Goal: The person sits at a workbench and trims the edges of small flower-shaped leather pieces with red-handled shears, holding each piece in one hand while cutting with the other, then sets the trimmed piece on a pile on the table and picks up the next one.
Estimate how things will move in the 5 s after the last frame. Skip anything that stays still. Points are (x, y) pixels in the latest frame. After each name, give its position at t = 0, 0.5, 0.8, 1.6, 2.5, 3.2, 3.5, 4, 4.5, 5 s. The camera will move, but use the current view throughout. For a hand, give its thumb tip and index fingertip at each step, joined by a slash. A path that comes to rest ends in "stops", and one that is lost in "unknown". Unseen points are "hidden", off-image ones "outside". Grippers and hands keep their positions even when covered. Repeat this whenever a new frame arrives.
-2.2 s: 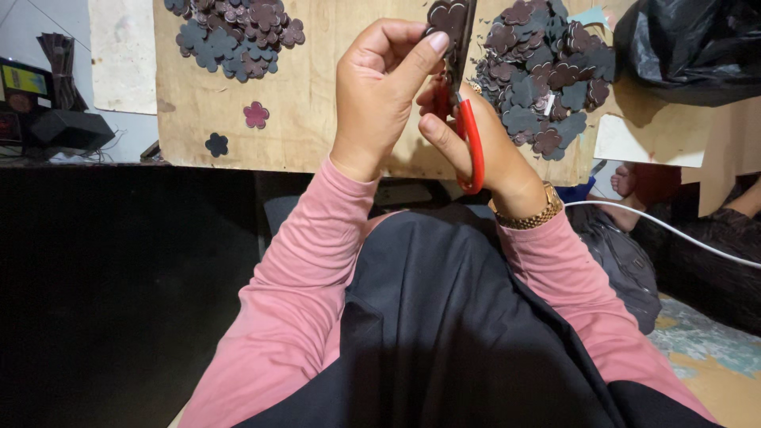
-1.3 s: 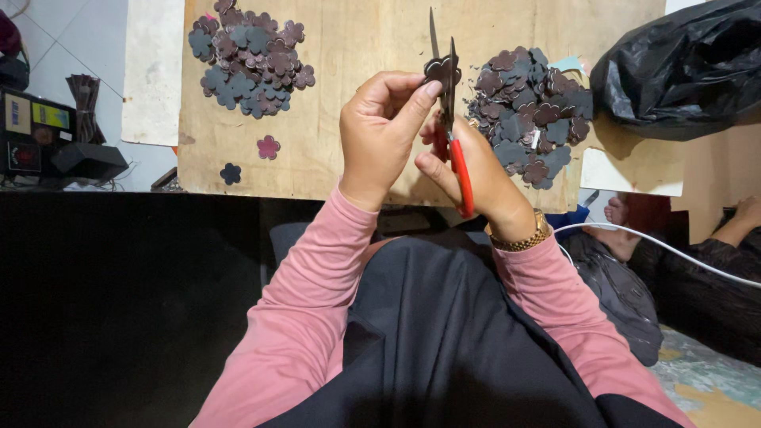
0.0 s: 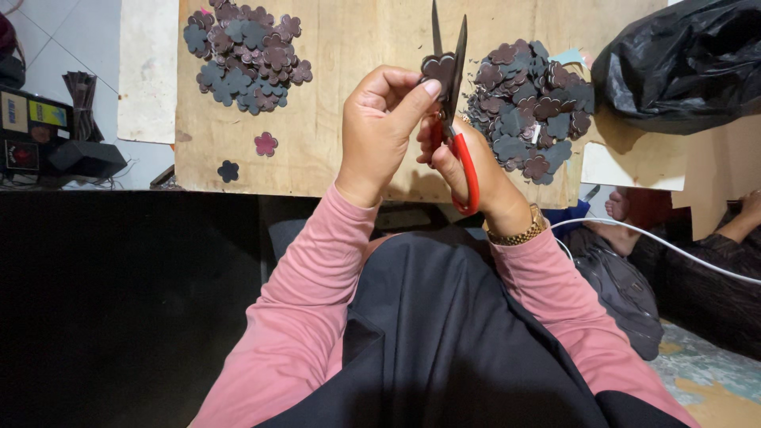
red-handled shears: (449, 121) (507, 73) (491, 74) (496, 82) (469, 100) (443, 127) (445, 127) (446, 124) (447, 120) (495, 66)
dark brown leather flower piece: (439, 70) (453, 85) (441, 82) (435, 83) (420, 68) (433, 68) (439, 77) (441, 73) (428, 58) (441, 72)
left hand: (431, 87)/(424, 84) (443, 97)/(437, 92) (433, 88)/(438, 87) (427, 88)/(428, 88) (412, 79)/(416, 59) (420, 86)/(417, 80) (426, 92)/(421, 88) (427, 89)/(422, 85) (416, 76)/(412, 72) (430, 86)/(425, 78)
right hand: (440, 156)/(425, 132) (461, 94)/(451, 86) (450, 103)/(447, 90) (450, 104)/(441, 102) (442, 133)/(441, 131) (423, 169)/(420, 146) (424, 168)/(418, 140) (430, 164)/(431, 156) (434, 156)/(422, 136) (447, 90)/(441, 79)

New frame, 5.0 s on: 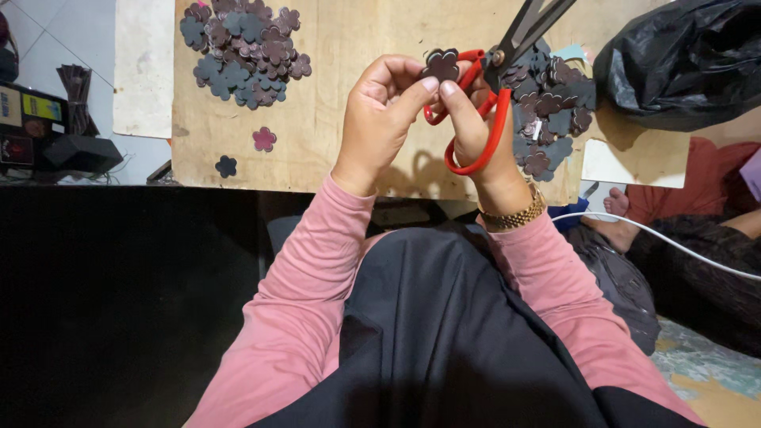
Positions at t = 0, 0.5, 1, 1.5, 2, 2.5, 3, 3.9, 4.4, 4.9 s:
red-handled shears: (496, 61) (449, 118) (437, 123) (438, 120) (437, 119) (440, 123) stops
dark brown leather flower piece: (441, 67) (409, 58) (416, 62) (419, 62) (419, 61) (420, 50) (418, 72) (417, 74) (422, 74) (413, 62)
left hand: (430, 81)/(425, 72) (403, 67)/(402, 44) (411, 79)/(390, 43) (413, 77)/(388, 50) (411, 74)/(384, 50) (412, 73)/(415, 82) (406, 91)/(406, 97) (408, 92)/(406, 97) (412, 87)/(410, 86) (404, 75)/(398, 72)
right hand: (447, 85)/(441, 73) (416, 152)/(418, 131) (414, 160)/(416, 143) (430, 145)/(427, 151) (436, 144)/(427, 152) (454, 148)/(420, 156) (437, 166)/(428, 159) (439, 161)/(424, 157) (440, 159)/(428, 159) (437, 165)/(423, 154)

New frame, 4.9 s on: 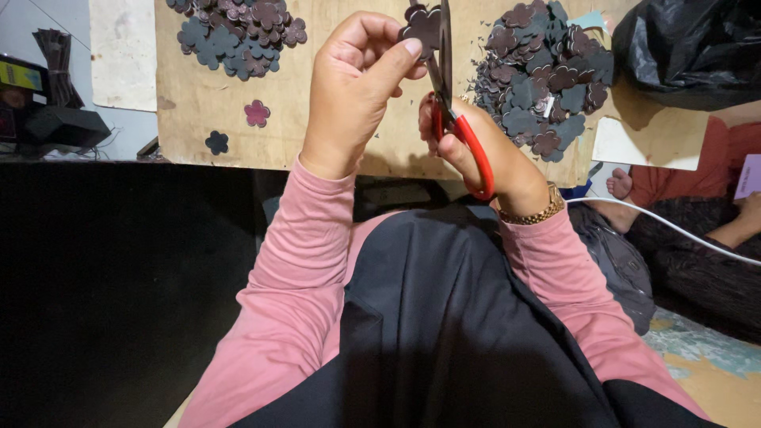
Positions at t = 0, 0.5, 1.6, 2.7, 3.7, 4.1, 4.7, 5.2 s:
red-handled shears: (445, 101) (453, 96) (458, 100) (514, 42) (551, 33) (517, 31) (484, 29) (460, 27)
dark brown leather flower piece: (422, 29) (446, 38) (447, 43) (453, 44) (455, 54) (441, 44) (414, 46) (431, 25)
left hand: (412, 43)/(404, 40) (431, 57)/(424, 50) (436, 60)/(428, 54) (439, 64)/(434, 55) (449, 62)/(454, 65) (440, 54)/(443, 51) (417, 56)/(413, 46) (421, 44)/(422, 31)
right hand: (446, 145)/(429, 132) (451, 137)/(431, 119) (454, 142)/(429, 121) (467, 74)/(452, 62) (489, 60)/(483, 59) (468, 50)/(463, 58) unknown

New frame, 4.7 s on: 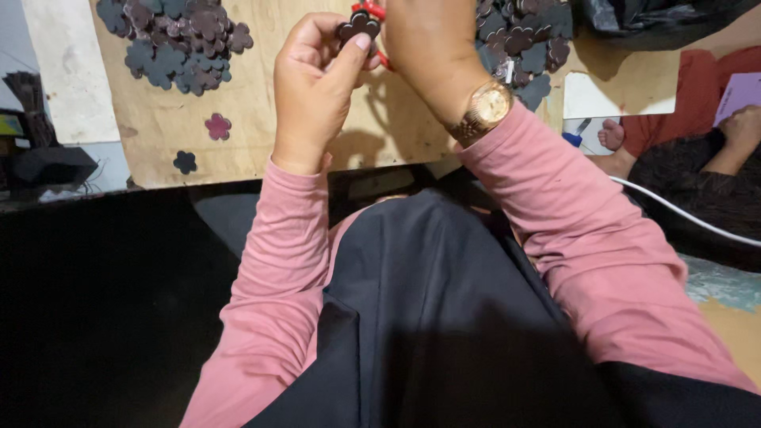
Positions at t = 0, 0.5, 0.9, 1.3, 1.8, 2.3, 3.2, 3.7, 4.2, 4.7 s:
red-handled shears: (425, 1) (403, 3) (432, 70) (425, 84) (417, 90) (411, 94) stops
dark brown leather flower piece: (358, 31) (368, 7) (390, 6) (403, 12) (403, 22) (403, 32) (381, 22) (396, 27) (397, 27) (388, 25)
left hand: (363, 41)/(358, 31) (361, 29)/(361, 15) (372, 30)/(372, 10) (385, 39)/(360, 5) (379, 46)/(355, 18) (383, 58)/(355, 26) (367, 43)/(364, 37) (384, 45)/(378, 42) (385, 46)/(382, 45) (378, 41)/(369, 30)

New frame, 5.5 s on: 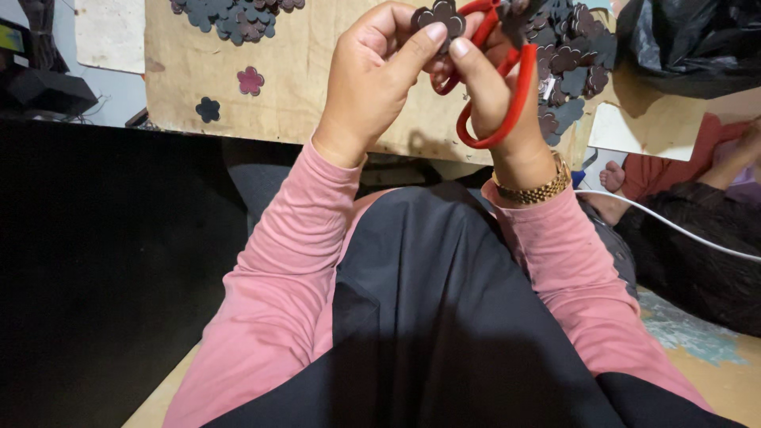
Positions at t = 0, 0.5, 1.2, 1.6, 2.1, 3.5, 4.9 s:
red-handled shears: (514, 14) (547, 9) (448, 84) (449, 89) (453, 84) (452, 78) (439, 92)
dark brown leather flower piece: (438, 24) (419, 11) (414, 5) (433, 14) (448, 16) (447, 14) (424, 26)
left hand: (435, 30)/(438, 36) (412, 19)/(418, 18) (409, 18)/(416, 7) (420, 29)/(417, 20) (434, 32)/(431, 21) (434, 30)/(435, 38) (407, 37)/(406, 45)
right hand: (461, 44)/(452, 43) (506, 33)/(491, 44) (421, 123)/(420, 90) (430, 124)/(418, 90) (429, 113)/(420, 95) (457, 98)/(428, 119) (447, 122)/(429, 134)

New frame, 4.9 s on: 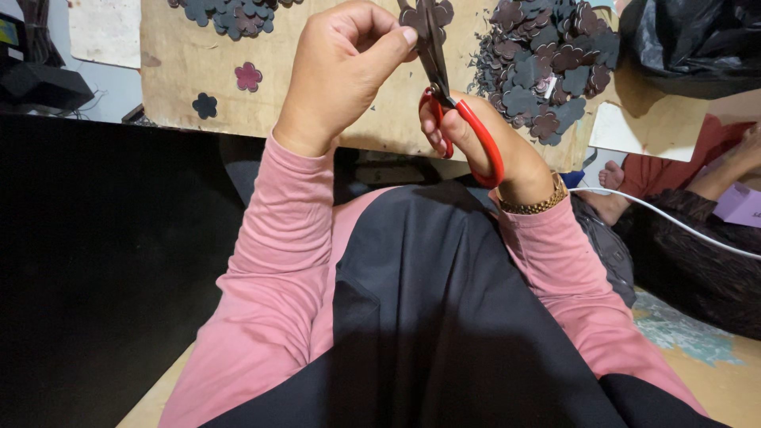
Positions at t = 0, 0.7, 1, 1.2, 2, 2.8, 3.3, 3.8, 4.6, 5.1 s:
red-handled shears: (441, 90) (443, 87) (444, 85) (443, 87) (451, 84) (514, 21) (507, 13) (507, 6) (522, 6) (512, 22)
dark brown leather flower piece: (426, 23) (437, 19) (436, 17) (430, 14) (451, 21) (452, 25) (442, 18) (436, 13) (434, 15) (427, 10)
left hand: (408, 33)/(408, 42) (420, 34)/(416, 46) (421, 33)/(418, 38) (414, 24)/(412, 19) (434, 38)/(425, 34) (435, 41)/(427, 31) (428, 27)/(429, 37) (422, 22)/(424, 24) (427, 25)/(440, 28) (417, 22)/(428, 7)
right hand: (449, 120)/(430, 133) (447, 117)/(425, 125) (448, 113)/(427, 123) (455, 118)/(420, 131) (447, 119)/(429, 115) (472, 49)/(452, 49) (460, 40)/(449, 30) (457, 35)/(451, 32) (461, 38)/(450, 37) (461, 60)/(455, 69)

